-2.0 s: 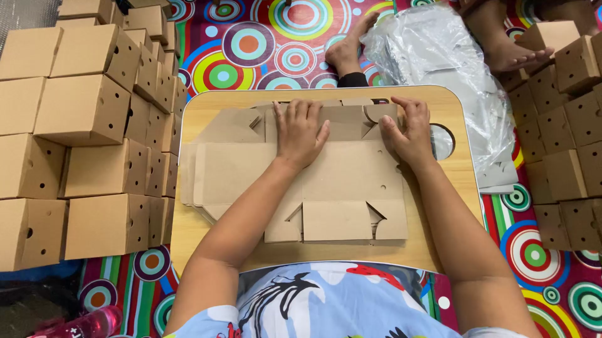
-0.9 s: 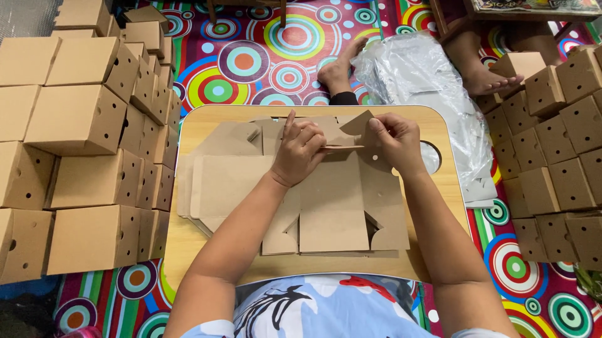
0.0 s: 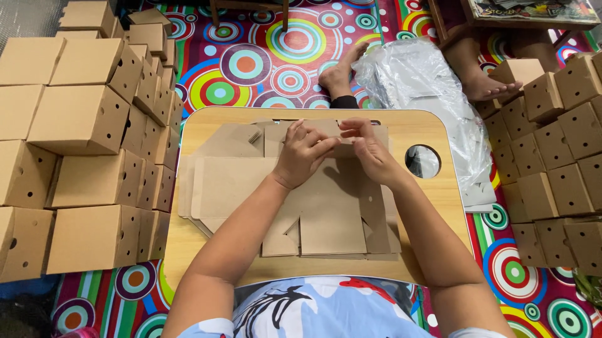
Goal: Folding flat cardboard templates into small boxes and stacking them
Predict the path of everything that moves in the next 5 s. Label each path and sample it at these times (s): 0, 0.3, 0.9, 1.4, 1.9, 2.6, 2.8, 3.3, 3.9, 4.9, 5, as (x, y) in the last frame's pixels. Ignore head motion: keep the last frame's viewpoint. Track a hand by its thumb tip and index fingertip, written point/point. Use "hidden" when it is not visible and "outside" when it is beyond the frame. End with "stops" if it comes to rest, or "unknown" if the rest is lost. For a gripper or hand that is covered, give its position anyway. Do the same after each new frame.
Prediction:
brown cardboard box template: (327, 186) (327, 184) (311, 183) (311, 164) (321, 166) (322, 163) (317, 160) (311, 150) (313, 150) stops
left hand: (333, 149)/(338, 139) (334, 146)/(336, 141) (313, 227)/(324, 213) (291, 172)/(295, 174) (312, 164)/(306, 172) (316, 172)/(314, 181) (309, 166)/(300, 145) (300, 151)/(263, 109) (305, 145)/(278, 104) (321, 154)/(317, 137) (320, 153)/(319, 133)
right hand: (356, 137)/(342, 124) (389, 208)/(378, 197) (371, 181)/(373, 185) (370, 150)/(364, 155) (361, 153)/(359, 154) (324, 179)/(337, 169) (336, 165)/(355, 168) (349, 140)/(347, 141) (341, 189)/(343, 132) (336, 184)/(324, 140) (336, 184)/(325, 139)

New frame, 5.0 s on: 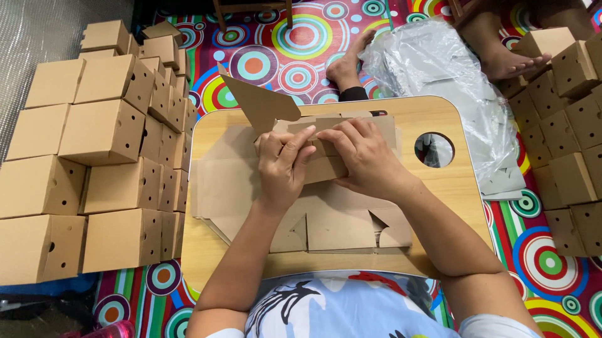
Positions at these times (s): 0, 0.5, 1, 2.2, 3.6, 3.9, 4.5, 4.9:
brown cardboard box template: (312, 150) (315, 150) (259, 146) (315, 164) (327, 173) (330, 169) (306, 161) (296, 171)
left hand: (314, 149)/(312, 130) (321, 193)/(318, 140) (290, 190)/(234, 154) (320, 219)/(293, 134) (330, 223)/(310, 159) (334, 218)/(318, 156) (277, 183)/(247, 150) (317, 214)/(269, 152)
right hand: (339, 179)/(322, 135) (332, 181)/(315, 142) (336, 170)/(380, 81) (318, 203)/(307, 150) (390, 111)/(391, 81) (328, 161)/(326, 126) (330, 191)/(329, 122) (371, 190)/(322, 136)

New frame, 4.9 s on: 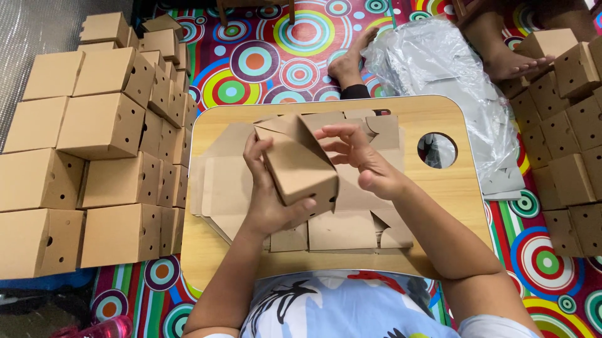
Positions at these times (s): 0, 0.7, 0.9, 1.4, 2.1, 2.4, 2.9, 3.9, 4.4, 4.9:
brown cardboard box template: (297, 164) (309, 165) (308, 165) (304, 162) (298, 166) (296, 165) (284, 161) (111, 179) (99, 178) (99, 174)
left hand: (318, 208)/(270, 144) (325, 205)/(288, 159) (326, 205)/(288, 158) (325, 202)/(284, 152) (306, 179)/(271, 139) (285, 161)/(256, 137) (264, 156)/(246, 143) (103, 196)/(101, 218) (108, 193)/(101, 220) (109, 196)/(84, 217)
right hand: (373, 184)/(324, 130) (349, 146)/(318, 148) (347, 151)/(314, 157) (342, 167)/(308, 162) (345, 167)/(313, 127) (345, 164)/(310, 132) (297, 203)/(305, 140) (299, 187)/(287, 167) (299, 188)/(292, 174) (302, 189)/(292, 174)

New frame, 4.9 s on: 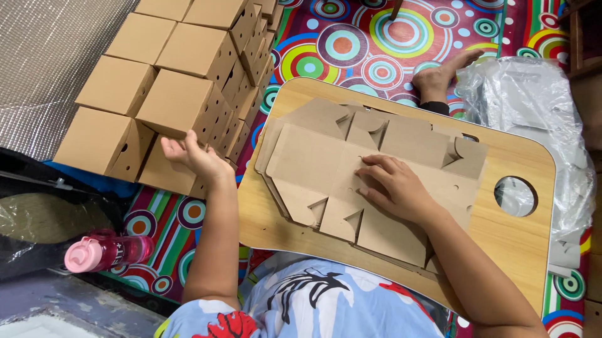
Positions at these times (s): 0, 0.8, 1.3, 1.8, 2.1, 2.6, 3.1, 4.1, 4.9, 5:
brown cardboard box template: (362, 184) (377, 187) (380, 186) (384, 186) (383, 188) (386, 186) (387, 187) (374, 166) (400, 140) (400, 143)
left hand: (188, 131)/(158, 142) (410, 142)/(409, 126) (418, 159)/(414, 137) (416, 162)/(405, 155) (416, 160)/(408, 151) (412, 164)/(414, 155) (421, 157)/(423, 148) (372, 205)/(387, 191) (406, 129)/(408, 120) (409, 137)/(413, 127)
right hand: (365, 190)/(359, 171) (457, 155)/(475, 142) (461, 155)/(475, 144) (482, 151)/(492, 137) (490, 155)/(482, 160) (441, 155)/(435, 162) (449, 153)/(439, 146) (441, 165)/(443, 164) (493, 153)/(485, 160) (468, 145)/(472, 150)

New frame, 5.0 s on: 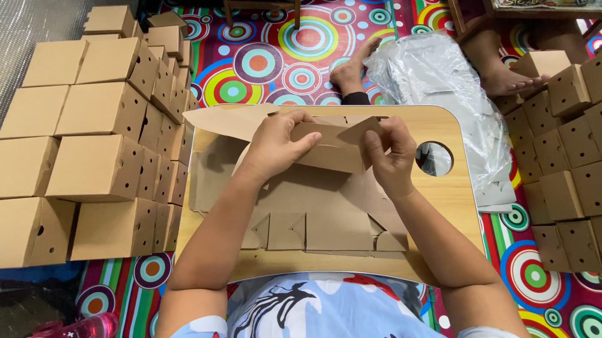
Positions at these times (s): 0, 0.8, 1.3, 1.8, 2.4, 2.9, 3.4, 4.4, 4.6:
brown cardboard box template: (318, 143) (319, 142) (318, 152) (334, 160) (334, 157) (336, 158) (340, 161) (333, 159) (345, 158)
left hand: (316, 138)/(318, 127) (293, 145)/(266, 113) (319, 139)/(303, 127) (333, 165)/(331, 149) (327, 156)/(332, 154) (341, 171)/(346, 162) (355, 197)/(345, 152) (326, 208)/(261, 130) (361, 233)/(337, 144)
right hand: (371, 129)/(376, 132) (373, 133)/(366, 140) (357, 149)/(353, 156) (354, 161)/(356, 170) (351, 165)/(360, 170) (349, 169)/(358, 170) (359, 163)/(364, 168) (340, 194)/(355, 127) (338, 210)/(332, 147)

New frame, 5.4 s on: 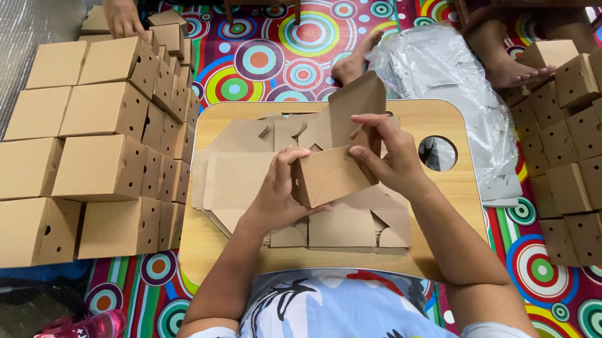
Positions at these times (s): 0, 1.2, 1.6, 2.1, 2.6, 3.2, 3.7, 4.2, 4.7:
brown cardboard box template: (337, 164) (337, 161) (322, 150) (318, 162) (320, 167) (312, 167) (314, 164) (311, 159) (311, 159)
left hand: (332, 210)/(307, 156) (337, 213)/(324, 140) (301, 178)/(258, 131) (343, 215)/(305, 152) (337, 209)/(299, 159) (324, 198)/(286, 155) (329, 181)/(298, 146) (301, 150)/(279, 119) (304, 157)/(283, 123)
right hand: (352, 148)/(355, 116) (347, 165)/(334, 134) (338, 185)/(348, 120) (357, 191)/(339, 129) (361, 155)/(331, 152) (353, 188)/(327, 150) (366, 165)/(336, 124) (342, 153)/(334, 126) (349, 146)/(335, 130)

